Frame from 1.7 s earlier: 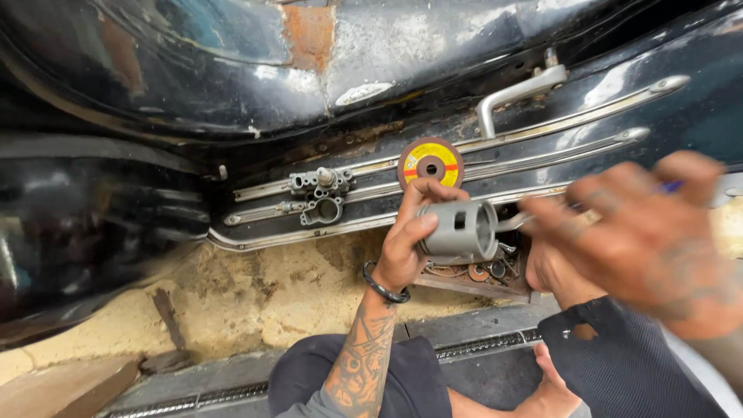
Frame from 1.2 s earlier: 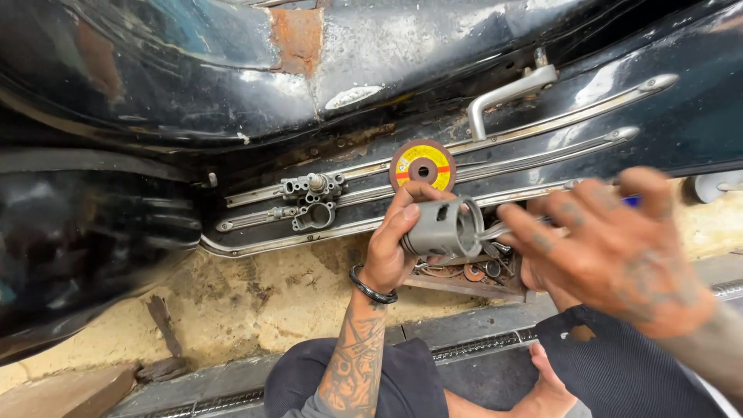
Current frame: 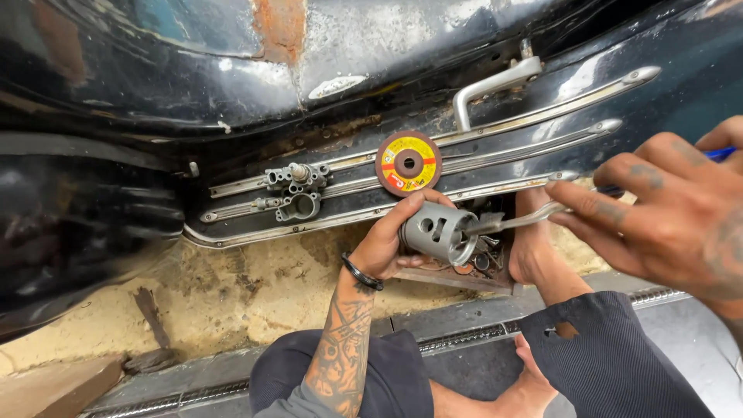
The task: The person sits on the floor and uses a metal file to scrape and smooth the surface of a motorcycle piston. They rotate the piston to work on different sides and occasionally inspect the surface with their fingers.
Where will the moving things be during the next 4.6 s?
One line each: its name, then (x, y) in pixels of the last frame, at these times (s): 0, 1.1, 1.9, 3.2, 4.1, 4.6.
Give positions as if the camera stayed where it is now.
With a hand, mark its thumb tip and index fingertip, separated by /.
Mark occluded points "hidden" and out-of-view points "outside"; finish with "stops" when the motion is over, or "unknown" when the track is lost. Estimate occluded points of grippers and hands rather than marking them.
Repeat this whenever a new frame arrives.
grey metal piston: (441, 232) (429, 209) (443, 226) (444, 216) (416, 205) (420, 204)
metal file with blue handle: (569, 203) (535, 187) (561, 189) (529, 199) (509, 204) (526, 186)
left hand: (423, 195)/(449, 211) (398, 185)/(427, 184) (426, 191)/(462, 238) (421, 221)/(444, 183) (403, 230)/(396, 191) (402, 227)/(406, 180)
right hand: (554, 213)/(558, 187) (547, 191)/(540, 172) (548, 191)/(542, 184) (518, 203)/(531, 186) (512, 218)/(525, 217) (537, 194)/(540, 175)

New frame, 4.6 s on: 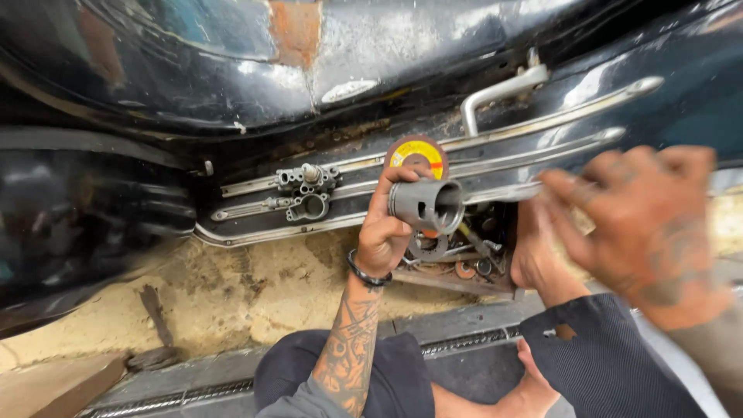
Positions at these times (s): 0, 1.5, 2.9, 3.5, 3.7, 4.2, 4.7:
grey metal piston: (426, 206) (441, 221) (408, 225) (402, 226) (405, 229) stops
metal file with blue handle: (529, 190) (525, 201) (475, 236) (475, 246) (472, 242) (498, 249) (494, 251)
left hand: (408, 229)/(413, 183) (422, 203)/(444, 199) (378, 208)/(393, 202) (369, 207)/(389, 203) (374, 211)/(393, 207) (371, 212)/(392, 209) (368, 209)/(389, 208)
right hand: (540, 198)/(544, 179) (533, 220)/(527, 197) (489, 256)/(483, 226) (481, 265)/(497, 264) (480, 263)/(490, 249) (508, 274)/(503, 248) (502, 273)/(504, 261)

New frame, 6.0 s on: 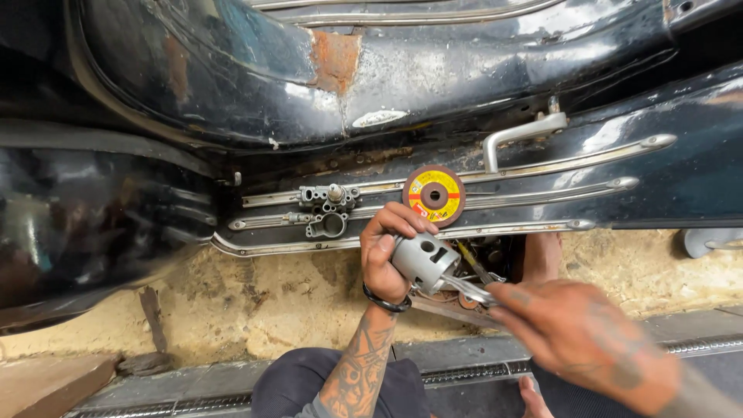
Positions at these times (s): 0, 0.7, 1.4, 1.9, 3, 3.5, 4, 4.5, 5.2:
grey metal piston: (425, 261) (427, 262) (428, 258) (423, 258) (432, 259) (450, 272) outside outside outside
metal file with blue handle: (483, 297) (486, 302) (510, 298) (506, 306) (509, 301) (531, 303) outside outside outside
left hand: (393, 240)/(412, 239) (396, 236)/(416, 239) (392, 233)/(414, 233) (386, 233)/(409, 234) (398, 226)/(421, 233) (416, 227)/(438, 242) outside outside outside
right hand: (495, 320)/(489, 296) (495, 324)/(488, 303) (522, 318)/(528, 315) (517, 328)/(513, 313) (524, 320)/(515, 296) (555, 327)/(525, 292) outside outside outside

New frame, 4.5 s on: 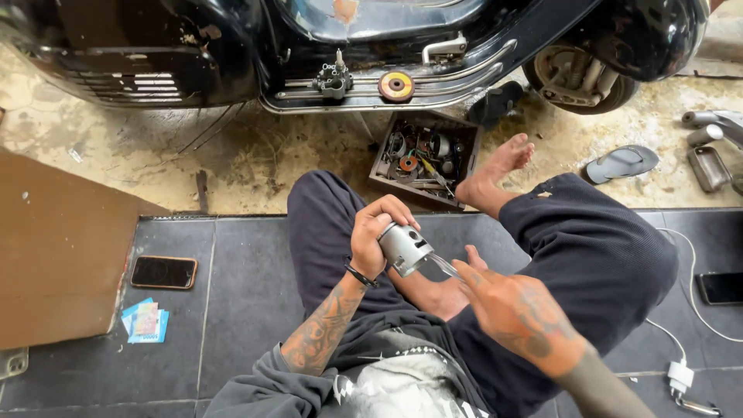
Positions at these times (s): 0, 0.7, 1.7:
grey metal piston: (405, 248) (348, 286) (340, 245)
metal file with blue handle: (450, 271) (392, 304) (378, 277)
left hand: (391, 218)/(403, 227) (324, 264)/(344, 267) (315, 225)/(335, 227)
right hand: (466, 290)/(458, 263) (395, 315)/(377, 274) (387, 297)/(379, 278)

